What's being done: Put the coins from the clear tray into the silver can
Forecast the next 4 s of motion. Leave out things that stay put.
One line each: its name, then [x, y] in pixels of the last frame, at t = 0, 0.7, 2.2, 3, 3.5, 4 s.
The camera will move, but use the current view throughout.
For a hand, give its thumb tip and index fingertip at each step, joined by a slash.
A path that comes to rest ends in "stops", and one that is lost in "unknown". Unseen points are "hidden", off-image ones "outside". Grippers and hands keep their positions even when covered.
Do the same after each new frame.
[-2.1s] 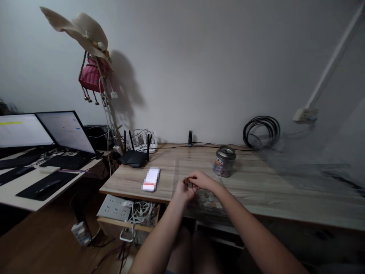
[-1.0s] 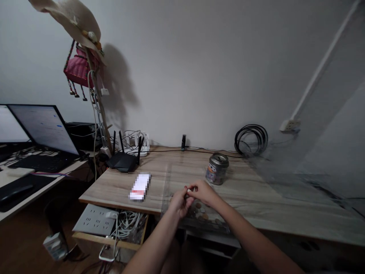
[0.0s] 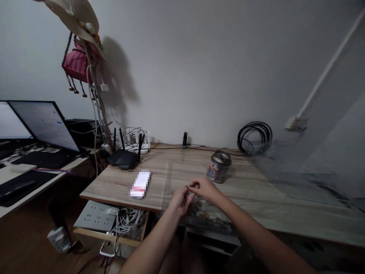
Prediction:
handful of coins: [187, 193] [187, 196] [186, 191] [186, 197] [190, 195] [191, 202]
left hand: [188, 187]/[189, 186] [191, 188]/[191, 187] [186, 185]/[189, 186] [189, 191]/[195, 190] [192, 185]/[194, 194] [195, 193]/[200, 192]
right hand: [190, 189]/[189, 189] [190, 189]/[189, 190] [219, 156]/[218, 155] [214, 162]/[211, 161] [203, 166]/[203, 169] [211, 164]/[208, 162]

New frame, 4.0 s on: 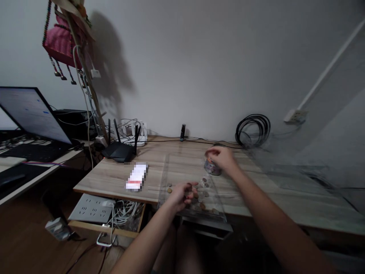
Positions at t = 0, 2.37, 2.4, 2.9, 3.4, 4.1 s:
left hand: [193, 186]/[197, 185] [184, 180]/[189, 180] [184, 181]/[189, 180] [184, 180]/[189, 180] [184, 181]/[189, 179] [173, 174]/[183, 172]
right hand: [210, 157]/[207, 155] [221, 147]/[224, 146] [221, 147]/[224, 146] [220, 151]/[220, 152] [221, 145]/[221, 145] [200, 161]/[201, 165]

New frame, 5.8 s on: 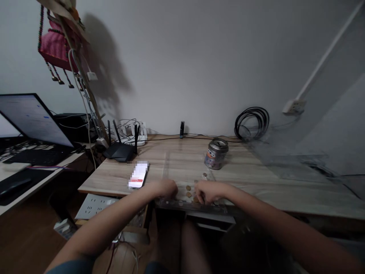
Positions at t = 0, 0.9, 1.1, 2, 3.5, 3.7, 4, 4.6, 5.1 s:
left hand: [169, 198]/[172, 199] [167, 197]/[170, 198] [187, 176]/[187, 175] [189, 172]/[189, 168] [188, 176]/[189, 172] [185, 173]/[185, 169] stops
right hand: [207, 203]/[202, 204] [211, 198]/[207, 198] [191, 176]/[191, 175] unknown

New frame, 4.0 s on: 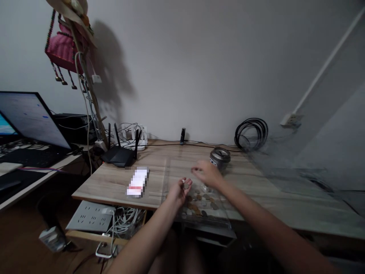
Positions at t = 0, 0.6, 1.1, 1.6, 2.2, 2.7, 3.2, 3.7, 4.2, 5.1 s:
left hand: [185, 181]/[186, 177] [186, 182]/[187, 178] [186, 180]/[186, 175] [185, 178]/[191, 179] [193, 184]/[198, 184] [189, 192]/[192, 192] [172, 209]/[183, 212] [170, 211]/[175, 213] [182, 209]/[184, 204] [188, 183]/[189, 184]
right hand: [197, 168]/[194, 167] [214, 155]/[212, 157] [212, 153]/[213, 153] [192, 183]/[191, 183] [224, 149]/[223, 149] [220, 150]/[221, 150] [199, 217]/[184, 206] [220, 214]/[217, 218] [222, 216]/[217, 220] [209, 189]/[207, 185]

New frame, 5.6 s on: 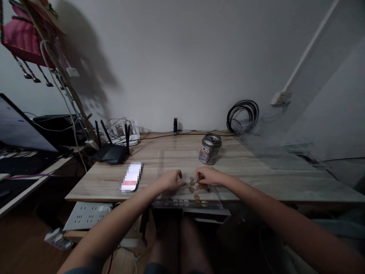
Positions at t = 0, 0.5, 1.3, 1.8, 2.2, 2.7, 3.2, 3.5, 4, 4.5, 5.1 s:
left hand: [185, 184]/[181, 179] [198, 192]/[192, 189] [187, 172]/[185, 175] [184, 148]/[188, 147] [185, 151]/[187, 149] [185, 155]/[189, 150] [184, 150]/[182, 146] [182, 151]/[185, 148] [178, 144]/[184, 147] [180, 141]/[187, 142] [190, 181]/[195, 179]
right hand: [201, 181]/[199, 179] [210, 190]/[203, 186] [212, 194]/[208, 192] [186, 142]/[185, 145] [214, 133]/[214, 134] [194, 140]/[191, 141] [196, 137]/[194, 137] [184, 148]/[183, 152] [210, 132]/[212, 134] [194, 138]/[191, 140] [208, 133]/[208, 133]

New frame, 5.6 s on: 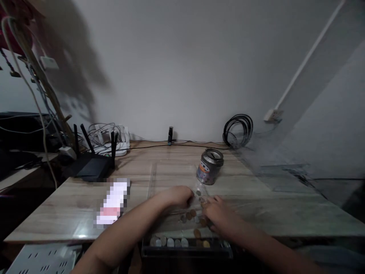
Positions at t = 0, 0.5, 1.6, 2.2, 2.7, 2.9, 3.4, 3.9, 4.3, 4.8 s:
left hand: [186, 205]/[190, 207] [184, 226]/[189, 222] [183, 223]/[186, 220] [185, 226]/[189, 224] [192, 198]/[194, 198] [189, 179]/[192, 185] [179, 172]/[186, 174] [174, 166]/[183, 170] [179, 171]/[184, 172] [178, 172]/[185, 173]
right hand: [215, 227]/[208, 223] [205, 224]/[200, 220] [201, 223]/[194, 219] [206, 232]/[203, 235] [200, 215]/[198, 217] [184, 185]/[181, 185] [209, 150]/[212, 153] [197, 157]/[196, 157] [183, 174]/[183, 176] [209, 151]/[212, 152]

